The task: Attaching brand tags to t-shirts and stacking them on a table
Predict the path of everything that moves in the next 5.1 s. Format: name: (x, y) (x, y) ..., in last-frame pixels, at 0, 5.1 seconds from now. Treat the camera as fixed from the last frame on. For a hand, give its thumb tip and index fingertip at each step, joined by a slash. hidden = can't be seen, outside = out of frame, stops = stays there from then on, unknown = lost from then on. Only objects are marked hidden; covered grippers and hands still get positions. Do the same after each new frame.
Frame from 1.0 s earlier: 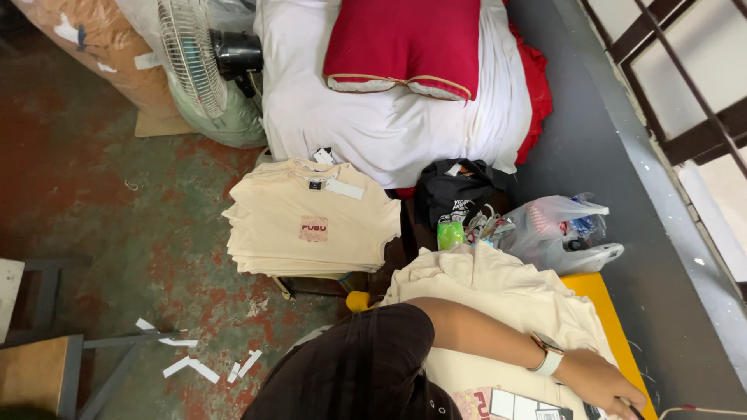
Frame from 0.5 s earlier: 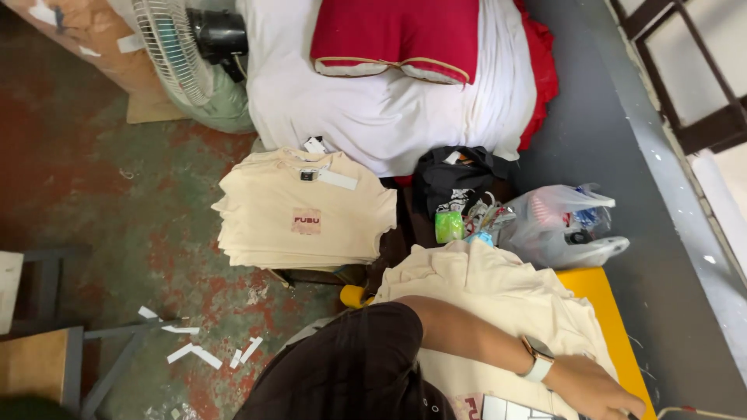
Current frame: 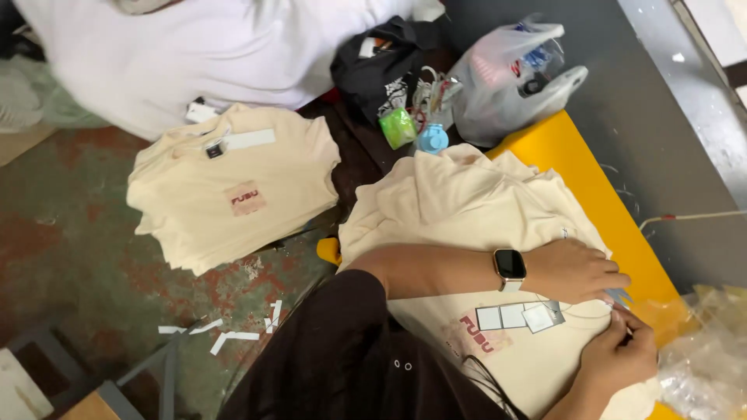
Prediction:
cream FUBU t-shirt: (502, 321) (494, 275)
left hand: (609, 296)/(615, 283) (470, 250)/(497, 219)

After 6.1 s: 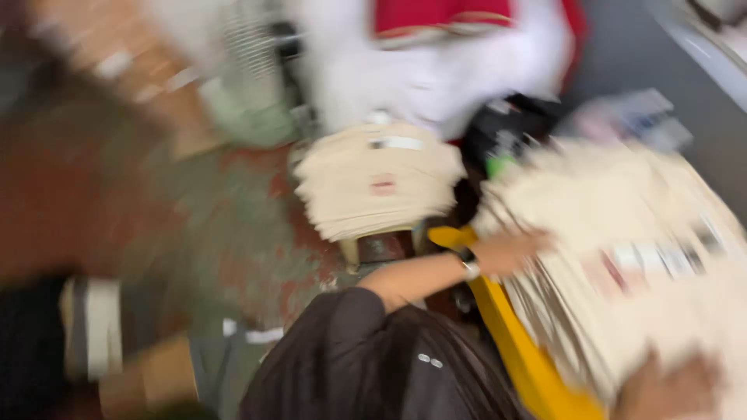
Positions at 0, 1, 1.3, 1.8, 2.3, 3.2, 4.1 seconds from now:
cream FUBU t-shirt: (630, 262) (680, 282) (680, 293) (724, 305) (482, 256) (356, 239) (345, 272)
left hand: (534, 267)/(556, 246) (544, 189)/(554, 173) (498, 193)/(505, 180) (516, 170)/(506, 163) (336, 164)/(328, 154) (262, 286)/(270, 289) (232, 280)/(225, 272)
right hand: (649, 346)/(702, 349) (612, 403)/outside outside outside (699, 210)/(710, 200) (463, 249)/(460, 235) (486, 232)/(487, 220)

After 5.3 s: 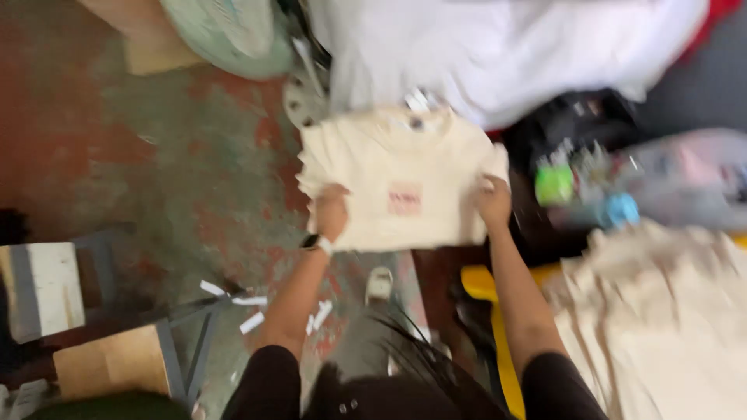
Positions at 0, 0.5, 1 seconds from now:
cream FUBU t-shirt: (404, 181) (423, 166) (414, 168)
left hand: (345, 199)/(352, 194) (389, 135)/(382, 112) (437, 240)/(430, 222)
right hand: (482, 188)/(486, 177) (465, 152)/(473, 133) (486, 342)/(485, 329)

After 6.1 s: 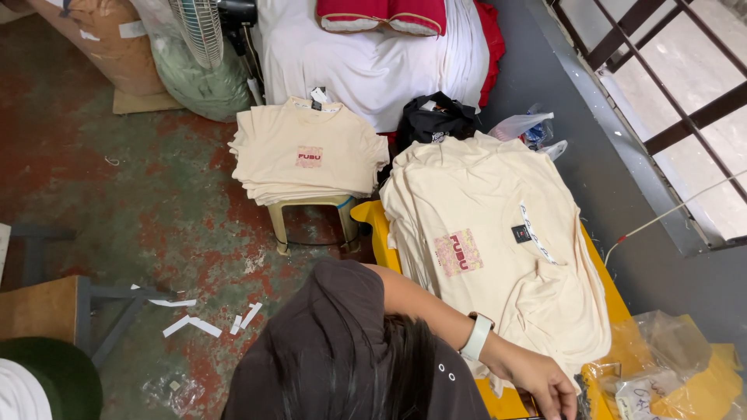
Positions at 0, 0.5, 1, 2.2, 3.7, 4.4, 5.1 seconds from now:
black and white hang tags with string: hidden (529, 301) (488, 210) (485, 181) (503, 162) (470, 238) (470, 231)
left hand: (554, 419)/outside (552, 287)/(566, 275) (508, 197)/(518, 190) (498, 169)/(511, 161) (512, 180)/(507, 191) (488, 240)/(503, 236) (522, 237)/(518, 236)

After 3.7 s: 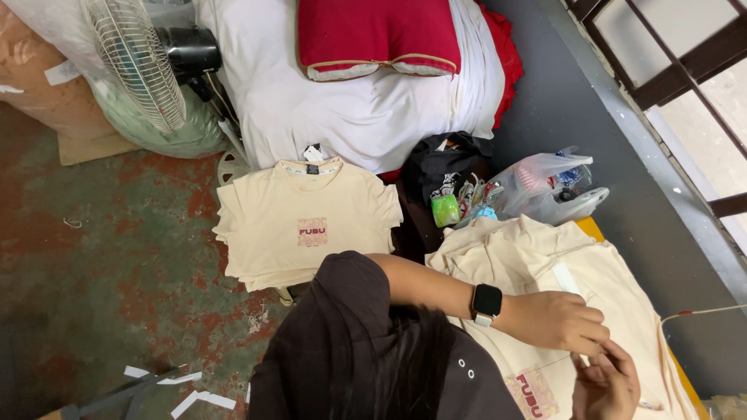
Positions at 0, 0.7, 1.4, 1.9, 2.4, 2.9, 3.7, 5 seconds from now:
cream FUBU t-shirt: (560, 362) (560, 362) (546, 380) (547, 384) (551, 377) (555, 373) stops
black and white hang tags with string: (567, 282) (519, 359) (518, 360) (520, 361) (503, 365) (495, 369) (531, 372) (535, 364)
left hand: (594, 332)/(589, 347) (547, 360)/(565, 356) (593, 367)/(589, 367) (598, 371)/(592, 370) (545, 357)/(555, 359) (538, 381)/(530, 382) (565, 344)/(563, 344) (566, 340)/(565, 345)
right hand: (601, 361)/(604, 340) outside (594, 390)/(612, 388) (594, 383)/(614, 372) (594, 386)/(614, 375) (597, 353)/(601, 354) (600, 361)/(595, 363) (604, 361)/(599, 357)

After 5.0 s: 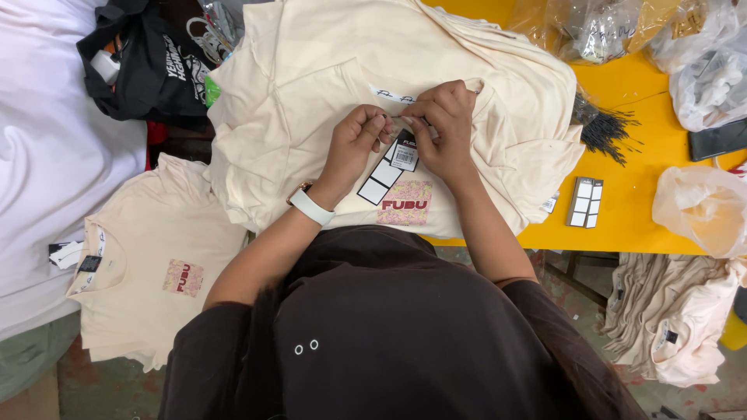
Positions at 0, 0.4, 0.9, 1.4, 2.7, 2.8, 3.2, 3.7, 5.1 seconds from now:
cream FUBU t-shirt: (399, 169) (399, 169) (399, 169) (388, 169) (388, 160) (387, 163) (387, 160) stops
black and white hang tags with string: (389, 168) (388, 172) (403, 173) stops
small thread snips: hidden hidden hidden hidden hidden outside (390, 79) (393, 81) (409, 86)
left hand: (382, 120)/(387, 124) (389, 121)/(397, 121) (394, 158)/(397, 154) outside outside outside (386, 84)/(386, 69) (390, 84)/(388, 73) (409, 79)/(402, 81)
right hand: (411, 113)/(404, 115) (404, 112)/(403, 118) (464, 105)/(455, 105) (412, 102)/(412, 97) (414, 91)/(420, 89) (429, 89)/(434, 88) (396, 104)/(419, 85) (398, 102)/(419, 85) (419, 88)/(419, 94)

